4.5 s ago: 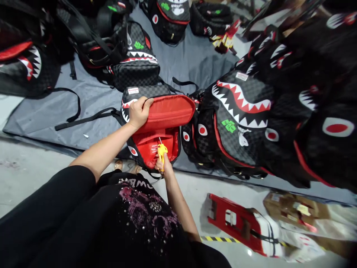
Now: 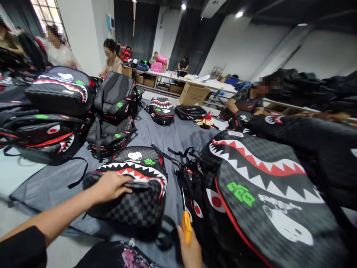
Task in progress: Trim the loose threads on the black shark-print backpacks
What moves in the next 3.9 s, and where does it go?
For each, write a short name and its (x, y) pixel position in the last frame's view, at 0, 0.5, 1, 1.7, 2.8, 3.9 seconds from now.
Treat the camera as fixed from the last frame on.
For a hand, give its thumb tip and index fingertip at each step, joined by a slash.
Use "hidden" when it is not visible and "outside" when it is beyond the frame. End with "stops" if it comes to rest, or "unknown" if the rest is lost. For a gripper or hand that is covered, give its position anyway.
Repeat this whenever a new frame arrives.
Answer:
black shark-print backpack with red lining: (133, 190) (149, 228) (136, 190) (123, 193) (123, 187) (129, 195)
yellow air blow gun with hose: (187, 226) hidden hidden (143, 173) (160, 182) (168, 229)
left hand: (127, 192)/(130, 185) (148, 139)/(148, 132) (123, 204)/(119, 190) (89, 191)/(96, 196) (129, 214)/(128, 196) (132, 212)/(130, 201)

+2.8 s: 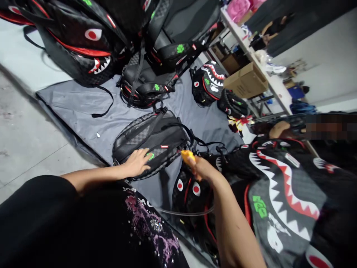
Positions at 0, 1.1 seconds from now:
black shark-print backpack with red lining: (150, 144) (154, 153)
yellow air blow gun with hose: (189, 159) (177, 193)
right hand: (185, 159)/(186, 164) (175, 198)/(172, 197)

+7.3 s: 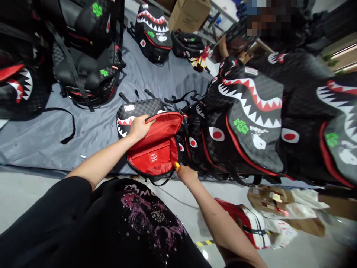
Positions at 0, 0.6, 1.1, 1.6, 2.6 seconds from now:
yellow air blow gun with hose: hidden (161, 161) (163, 164) (162, 166) (185, 157)

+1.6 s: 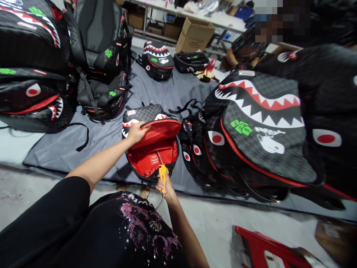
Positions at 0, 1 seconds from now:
black shark-print backpack with red lining: (151, 143) (143, 137)
yellow air blow gun with hose: (163, 173) (182, 163)
right hand: (167, 170)/(160, 177) (180, 164)/(184, 170)

